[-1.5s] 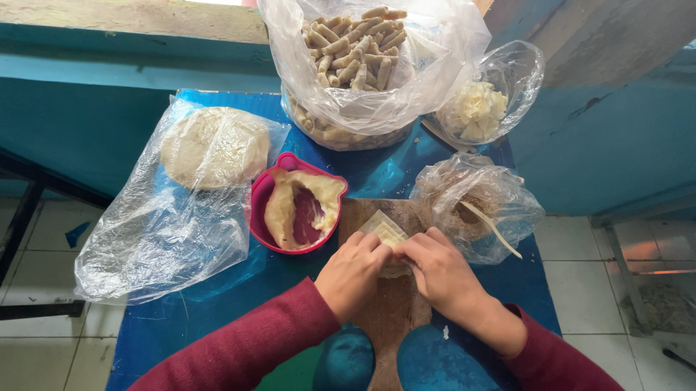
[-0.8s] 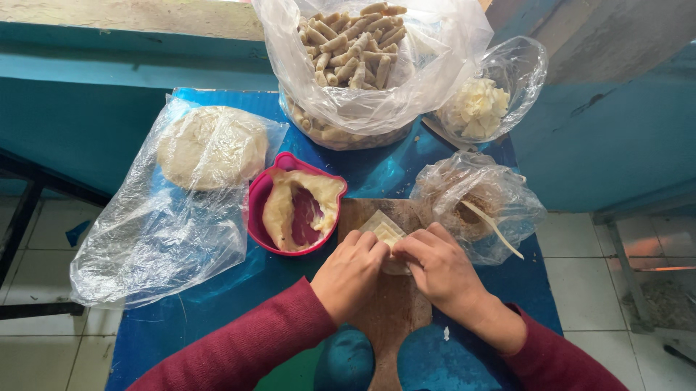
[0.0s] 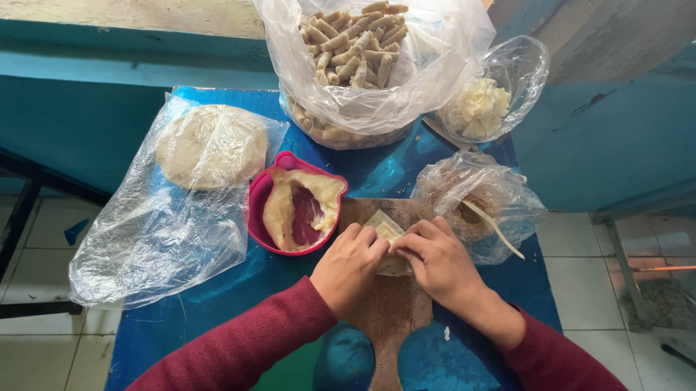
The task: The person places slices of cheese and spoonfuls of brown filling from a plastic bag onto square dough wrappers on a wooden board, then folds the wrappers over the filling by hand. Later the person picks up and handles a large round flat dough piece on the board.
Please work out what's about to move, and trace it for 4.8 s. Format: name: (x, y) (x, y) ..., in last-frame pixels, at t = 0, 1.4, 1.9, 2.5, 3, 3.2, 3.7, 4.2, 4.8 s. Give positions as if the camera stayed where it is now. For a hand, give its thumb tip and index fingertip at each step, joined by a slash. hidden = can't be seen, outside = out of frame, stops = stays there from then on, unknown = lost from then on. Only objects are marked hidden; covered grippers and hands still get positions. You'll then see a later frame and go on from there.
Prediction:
cream plastic spoon: (489, 223) (489, 223) (489, 223) (485, 212) (483, 202) (481, 196) (507, 209) (505, 198) (516, 214)
square dough wrapper: (388, 236) (387, 229) (401, 217) (407, 211) hidden hidden hidden hidden hidden
left hand: (369, 262)/(377, 254) (367, 255)/(377, 232) (374, 247)/(379, 212) (389, 222)/(391, 209) (369, 58)/(372, 24) (382, 207)/(373, 203) (380, 251)/(367, 242) stops
right hand: (402, 251)/(396, 245) (404, 251)/(391, 234) (417, 221)/(413, 197) (498, 237)/(511, 219) (494, 223)/(501, 206) (493, 202)/(491, 193) (555, 210)/(542, 207) (517, 198)/(517, 190) (566, 214)/(553, 211)

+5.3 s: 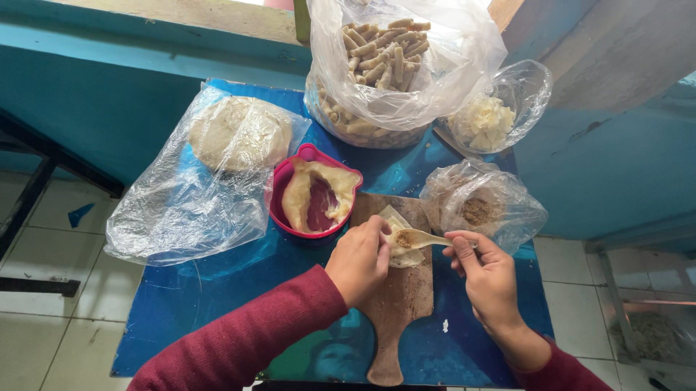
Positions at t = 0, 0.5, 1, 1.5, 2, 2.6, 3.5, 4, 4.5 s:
cream plastic spoon: (427, 240) (422, 240) (419, 242) (435, 242) (489, 222) stops
left hand: (387, 248)/(385, 233) (383, 246)/(380, 238) (386, 249)/(387, 234) (387, 250)/(393, 227) (387, 250)/(386, 223) (386, 248)/(383, 219) (389, 265)/(403, 251) (390, 268)/(391, 256) (393, 247)/(390, 244)
right hand: (457, 241)/(447, 235) (450, 252)/(444, 241) (451, 256)/(445, 246) (473, 248)/(462, 241) (506, 237)/(512, 221) (420, 257)/(425, 255) (413, 261)/(419, 247) (411, 260)/(409, 250) (411, 248)/(415, 245)

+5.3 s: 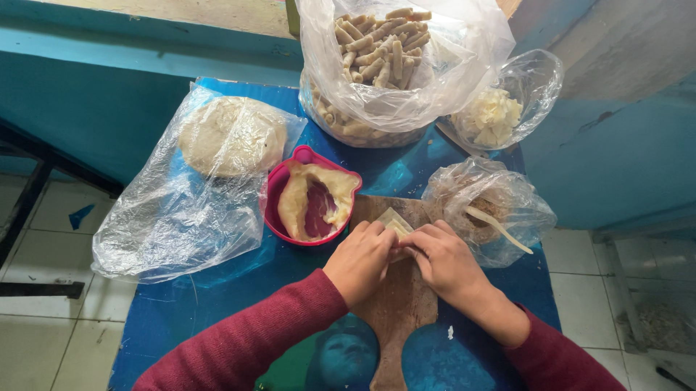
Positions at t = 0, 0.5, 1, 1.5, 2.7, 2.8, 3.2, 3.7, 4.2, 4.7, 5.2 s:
cream plastic spoon: (497, 226) (497, 226) (497, 226) (497, 226) (497, 226) (497, 226) (497, 226) (497, 226) (497, 226) (499, 220) (508, 213)
square dough wrapper: (396, 232) (397, 231) (396, 227) (395, 226) (394, 219) (394, 219) (398, 218) (372, 248) (376, 217) hidden hidden
left hand: (388, 255)/(388, 246) (381, 256)/(389, 245) (378, 252)/(386, 239) (377, 250)/(386, 237) (374, 241)/(385, 211) (373, 240)/(384, 206) (398, 236)/(393, 207) (374, 258)/(377, 244) (363, 233)/(370, 204) (366, 121)/(365, 112) (384, 246)/(371, 240)
right hand: (410, 251)/(405, 244) (413, 248)/(409, 245) (408, 238)/(407, 234) (407, 239)/(404, 235) (413, 238)/(398, 217) (414, 231)/(397, 211) (418, 222)/(414, 209) (394, 243)/(388, 233) (449, 244)/(448, 229) (510, 234)/(526, 226) (521, 215)/(523, 206)

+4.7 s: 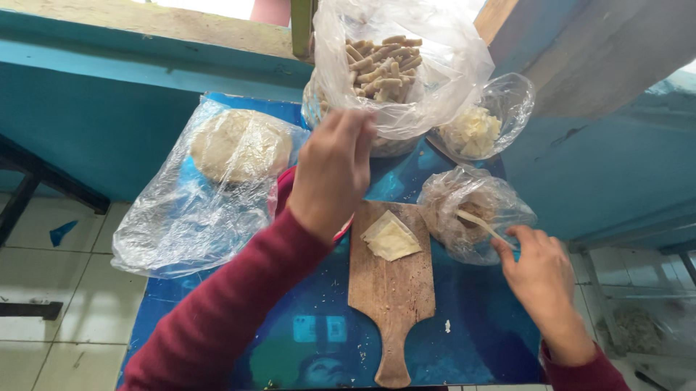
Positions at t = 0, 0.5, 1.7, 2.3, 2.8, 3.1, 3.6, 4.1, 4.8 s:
cream plastic spoon: (485, 226) (494, 219) (423, 240) (414, 245) (489, 230) (485, 234) stops
square dough wrapper: (390, 236) (393, 236) (399, 237) (397, 239) (399, 240) (399, 239) (397, 242) (396, 256) (393, 255)
left hand: (367, 133)/(365, 125) (380, 253)/(368, 247) (382, 250)/(375, 241) (379, 249)/(372, 240) (379, 252)/(381, 225) (381, 248)/(380, 219) (378, 252)/(384, 215) (373, 271)/(389, 224) (383, 268)/(392, 240)
right hand: (496, 239)/(510, 232) (506, 220)/(506, 213) (452, 240)/(445, 236) (450, 267)/(436, 253) (510, 246)/(514, 233) (445, 252)/(447, 243) (409, 252)/(414, 245) (407, 267)/(408, 251) (399, 267)/(399, 249)

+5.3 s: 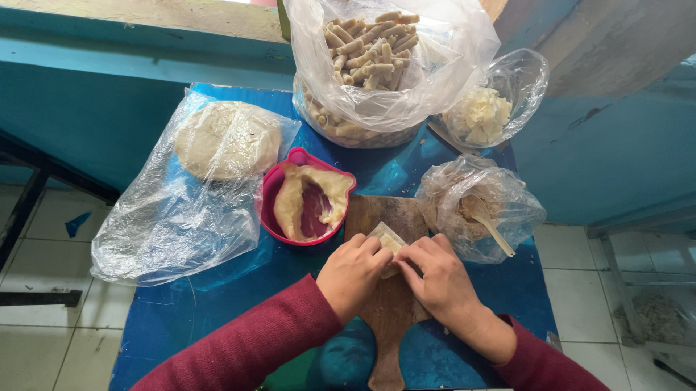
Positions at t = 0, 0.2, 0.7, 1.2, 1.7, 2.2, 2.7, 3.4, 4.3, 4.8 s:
left hand: (378, 269)/(382, 262) (373, 275)/(380, 264) (380, 262)/(378, 257) (381, 259)/(378, 253) (383, 259)/(379, 251) (375, 259)/(379, 244) (373, 264)/(378, 253) (375, 250)/(376, 245) stops
right hand: (401, 265)/(400, 258) (415, 278)/(396, 260) (402, 262)/(404, 258) (397, 264)/(403, 255) (400, 257)/(404, 254) (400, 253)/(401, 245) (397, 254)/(394, 250) (399, 251)/(399, 246) (398, 245)/(397, 241) (404, 251)/(395, 243)

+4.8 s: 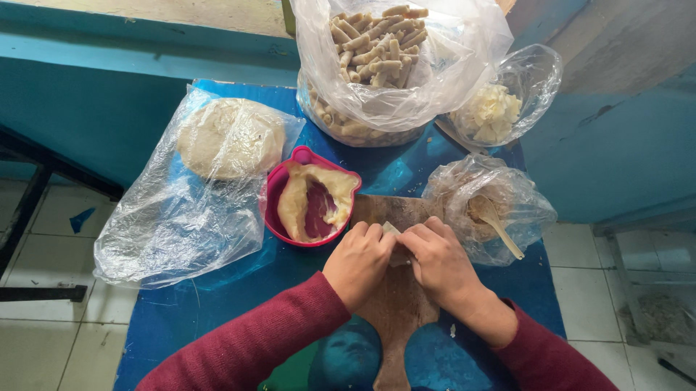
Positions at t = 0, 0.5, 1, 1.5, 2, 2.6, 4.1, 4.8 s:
cream plastic spoon: (498, 227) (498, 227) (498, 227) (498, 227) (498, 227) (498, 227) (489, 204) (496, 232)
square dough wrapper: (394, 236) (393, 234) (392, 233) (393, 232) (395, 231) (405, 208) hidden hidden
square dough wrapper: hidden hidden hidden hidden (397, 255) (398, 245) (385, 232) (383, 233)
left hand: (379, 254)/(385, 245) (380, 254)/(387, 243) (382, 252)/(387, 239) (379, 248)/(383, 238) (380, 240)/(387, 218) (378, 246)/(380, 222) (397, 261)/(397, 253) (379, 268)/(396, 248)
right hand: (409, 250)/(400, 243) (405, 244)/(403, 237) (405, 245)/(403, 241) (403, 241)/(400, 235) (403, 237)/(396, 232) (420, 211)/(416, 193) (506, 208)/(500, 200) (545, 243)/(531, 236)

